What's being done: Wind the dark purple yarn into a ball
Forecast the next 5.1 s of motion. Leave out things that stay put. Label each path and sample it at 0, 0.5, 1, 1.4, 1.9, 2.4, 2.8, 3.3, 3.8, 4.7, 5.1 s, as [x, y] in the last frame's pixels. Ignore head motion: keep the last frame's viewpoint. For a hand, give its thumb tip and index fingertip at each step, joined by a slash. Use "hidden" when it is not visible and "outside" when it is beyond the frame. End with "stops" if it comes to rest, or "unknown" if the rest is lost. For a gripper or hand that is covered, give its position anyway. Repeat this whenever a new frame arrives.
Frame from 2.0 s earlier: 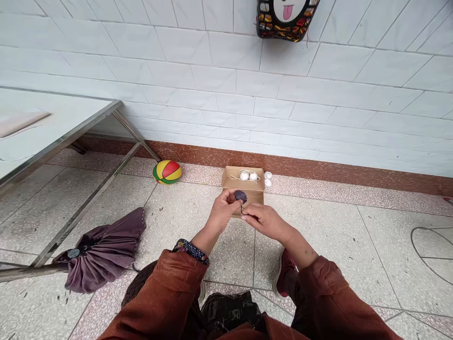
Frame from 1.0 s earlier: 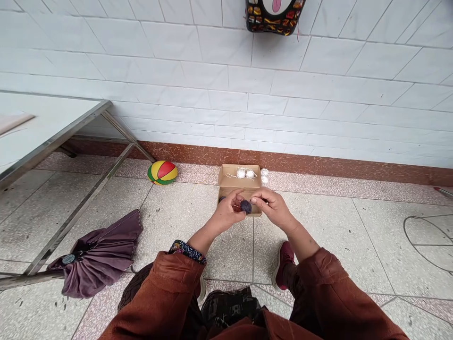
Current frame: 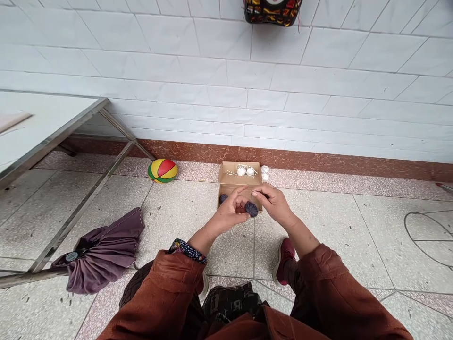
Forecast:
dark purple yarn ball: [251, 209] [239, 193] [251, 203] [238, 194] [248, 198] [249, 202] [250, 193] [260, 203] [248, 192] [256, 202] [248, 191]
left hand: [252, 217]/[251, 188] [241, 198]/[239, 189] [252, 210]/[251, 190] [242, 198]/[237, 191] [249, 205]/[247, 191] [251, 209]/[249, 189] [253, 198]/[250, 189] [262, 210]/[260, 190] [252, 198]/[248, 188] [258, 209]/[258, 194] [249, 197]/[247, 188]
right hand: [254, 192]/[252, 197] [243, 206]/[243, 211] [252, 196]/[248, 199] [243, 209]/[242, 213] [251, 197]/[247, 201] [255, 197]/[252, 201] [253, 200]/[249, 202] [265, 192]/[263, 195] [252, 208]/[252, 214] [261, 191]/[258, 195] [252, 202]/[249, 205]

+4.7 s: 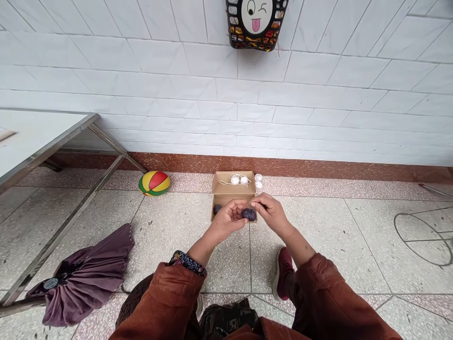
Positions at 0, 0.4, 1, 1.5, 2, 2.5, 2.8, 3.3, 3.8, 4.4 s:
dark purple yarn ball: [248, 214] [240, 204] [249, 213] [240, 210] [236, 205] [247, 216] [244, 210] [239, 209] [238, 205] [248, 216]
left hand: [250, 222]/[250, 206] [241, 210]/[239, 200] [249, 221]/[247, 209] [240, 218]/[241, 207] [238, 212]/[234, 202] [249, 224]/[246, 214] [245, 220]/[243, 205] [242, 217]/[237, 206] [242, 211]/[235, 201] [248, 225]/[244, 203]
right hand: [253, 203]/[250, 207] [244, 214]/[242, 217] [251, 205]/[249, 210] [250, 205]/[247, 209] [240, 213]/[237, 216] [250, 204]/[249, 209] [248, 206]/[246, 210] [246, 216]/[243, 219] [240, 218]/[240, 224] [249, 204]/[249, 210]

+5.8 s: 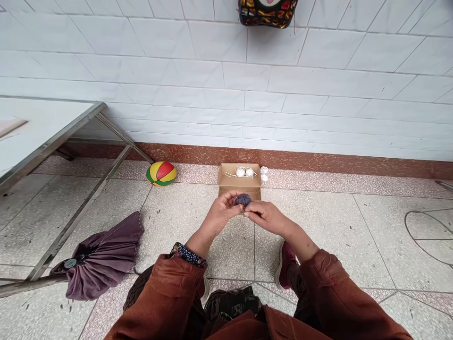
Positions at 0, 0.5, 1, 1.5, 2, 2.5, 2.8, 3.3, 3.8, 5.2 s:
dark purple yarn ball: [243, 199] [243, 207] [239, 200] [244, 207] [243, 200] [253, 212] [244, 200] [255, 214] [241, 199] [245, 198]
left hand: [245, 207]/[243, 196] [245, 216]/[244, 204] [241, 208]/[241, 196] [249, 214]/[243, 192] [244, 207]/[243, 197] [253, 222]/[251, 194] [245, 208]/[244, 196] [255, 223]/[254, 196] [243, 207]/[241, 194] [244, 204]/[245, 195]
right hand: [244, 214]/[248, 219] [248, 203]/[246, 207] [244, 204]/[243, 209] [248, 208]/[247, 211] [249, 205]/[248, 210] [252, 200]/[252, 205] [248, 207]/[248, 212] [256, 199]/[255, 203] [246, 211]/[247, 217] [247, 204]/[248, 204]

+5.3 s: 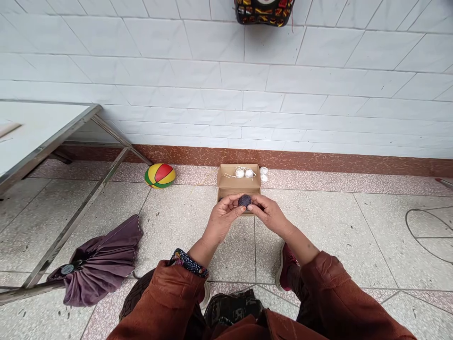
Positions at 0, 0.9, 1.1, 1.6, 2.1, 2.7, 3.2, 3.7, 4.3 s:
dark purple yarn ball: [244, 200] [252, 209] [244, 202] [239, 200] [243, 202] [254, 215] [240, 200] [242, 201] [252, 212]
left hand: [245, 208]/[244, 196] [252, 217]/[250, 201] [244, 209]/[240, 199] [242, 207]/[234, 199] [245, 211]/[237, 201] [253, 224]/[249, 212] [242, 207]/[234, 198] [243, 209]/[236, 200] [251, 222]/[247, 209]
right hand: [248, 205]/[247, 205] [253, 201]/[252, 206] [251, 204]/[250, 208] [245, 217]/[243, 221] [249, 206]/[247, 210] [256, 201]/[254, 205] [242, 222]/[240, 225] [247, 207]/[245, 212] [254, 200]/[251, 204]

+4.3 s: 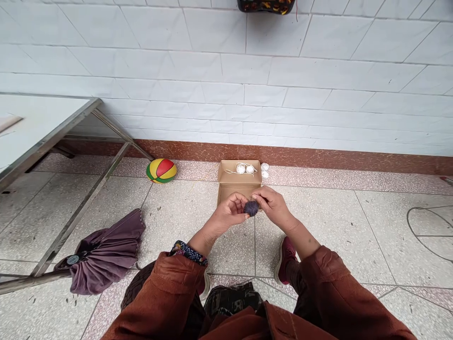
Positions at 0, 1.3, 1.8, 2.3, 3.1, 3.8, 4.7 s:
dark purple yarn ball: [251, 208] [237, 199] [237, 193] [247, 206] [237, 195] [231, 190] [236, 196]
left hand: [250, 217]/[246, 205] [240, 207]/[231, 198] [239, 200]/[232, 193] [245, 214]/[241, 202] [237, 203]/[231, 195] [232, 197]/[227, 190] [239, 204]/[237, 191]
right hand: [254, 195]/[251, 200] [239, 208]/[236, 211] [241, 209]/[240, 212] [251, 197]/[250, 202] [241, 207]/[241, 211] [244, 204]/[243, 208] [240, 212]/[241, 216]

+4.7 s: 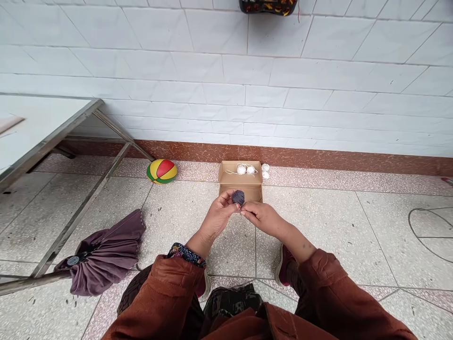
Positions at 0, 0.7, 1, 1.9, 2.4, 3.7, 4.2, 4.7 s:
dark purple yarn ball: [238, 197] [247, 216] [243, 210] [244, 204] [242, 208] [238, 199] [251, 209] [243, 207]
left hand: [240, 205]/[238, 192] [250, 216]/[252, 206] [242, 213]/[244, 194] [245, 211]/[245, 194] [248, 218]/[248, 204] [240, 205]/[237, 196] [250, 219]/[251, 195] [248, 217]/[247, 204]
right hand: [241, 213]/[242, 218] [244, 206]/[245, 209] [248, 198]/[248, 204] [250, 200]/[249, 205] [247, 208]/[247, 212] [245, 211]/[244, 215] [252, 201]/[251, 206] [249, 212]/[247, 216]

